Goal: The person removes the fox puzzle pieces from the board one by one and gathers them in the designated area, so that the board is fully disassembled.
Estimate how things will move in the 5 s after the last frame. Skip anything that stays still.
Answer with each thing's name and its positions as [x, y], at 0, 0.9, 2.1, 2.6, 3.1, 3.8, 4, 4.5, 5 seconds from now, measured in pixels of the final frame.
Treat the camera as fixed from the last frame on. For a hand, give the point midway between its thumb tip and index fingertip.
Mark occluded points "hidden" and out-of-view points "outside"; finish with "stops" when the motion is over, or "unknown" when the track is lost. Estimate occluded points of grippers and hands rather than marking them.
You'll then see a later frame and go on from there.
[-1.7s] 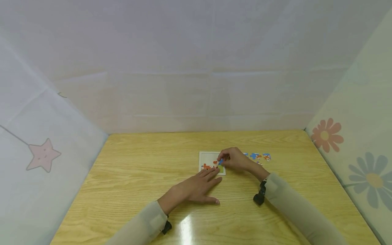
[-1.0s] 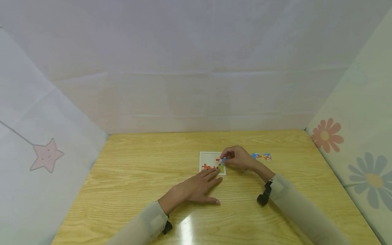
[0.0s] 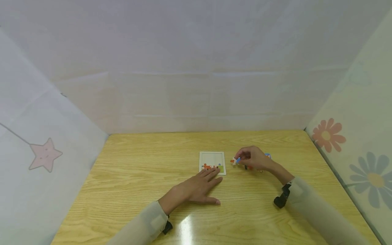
blue, white and orange puzzle piece: [236, 161] [250, 161] [265, 162] [269, 165] [271, 166] stops
right hand: [231, 161] [245, 161] [262, 162] [267, 164] [269, 165] [268, 165] [268, 165] [264, 161] [246, 159]

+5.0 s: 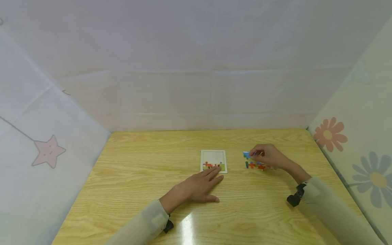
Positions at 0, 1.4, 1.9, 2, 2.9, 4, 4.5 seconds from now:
right hand: [246, 157] [212, 158] [206, 158] [205, 159] [202, 162] stops

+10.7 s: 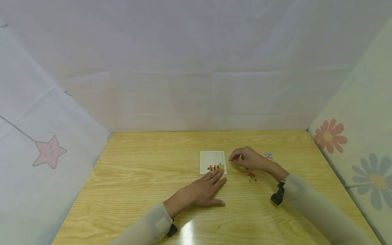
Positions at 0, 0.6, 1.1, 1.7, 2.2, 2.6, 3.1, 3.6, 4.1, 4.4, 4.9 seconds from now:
right hand: [226, 162] [216, 160] [211, 161] [208, 164] stops

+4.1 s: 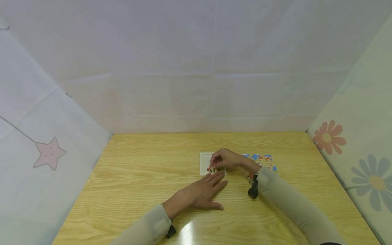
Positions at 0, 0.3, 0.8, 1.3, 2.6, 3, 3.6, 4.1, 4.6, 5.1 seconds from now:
orange and dark striped puzzle piece: [213, 169] [213, 169] [213, 167] [215, 165] [234, 165] [242, 167] [253, 171] [260, 174] [263, 177] [264, 178]
right hand: [207, 167] [207, 167] [208, 166] [209, 163] [229, 163] [237, 164] [248, 168] [256, 171] [258, 174] [259, 176]

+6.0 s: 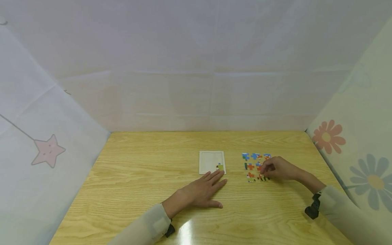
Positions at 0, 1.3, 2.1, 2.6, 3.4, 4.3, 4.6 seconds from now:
right hand: [258, 175] [232, 164] [219, 162] [216, 164] stops

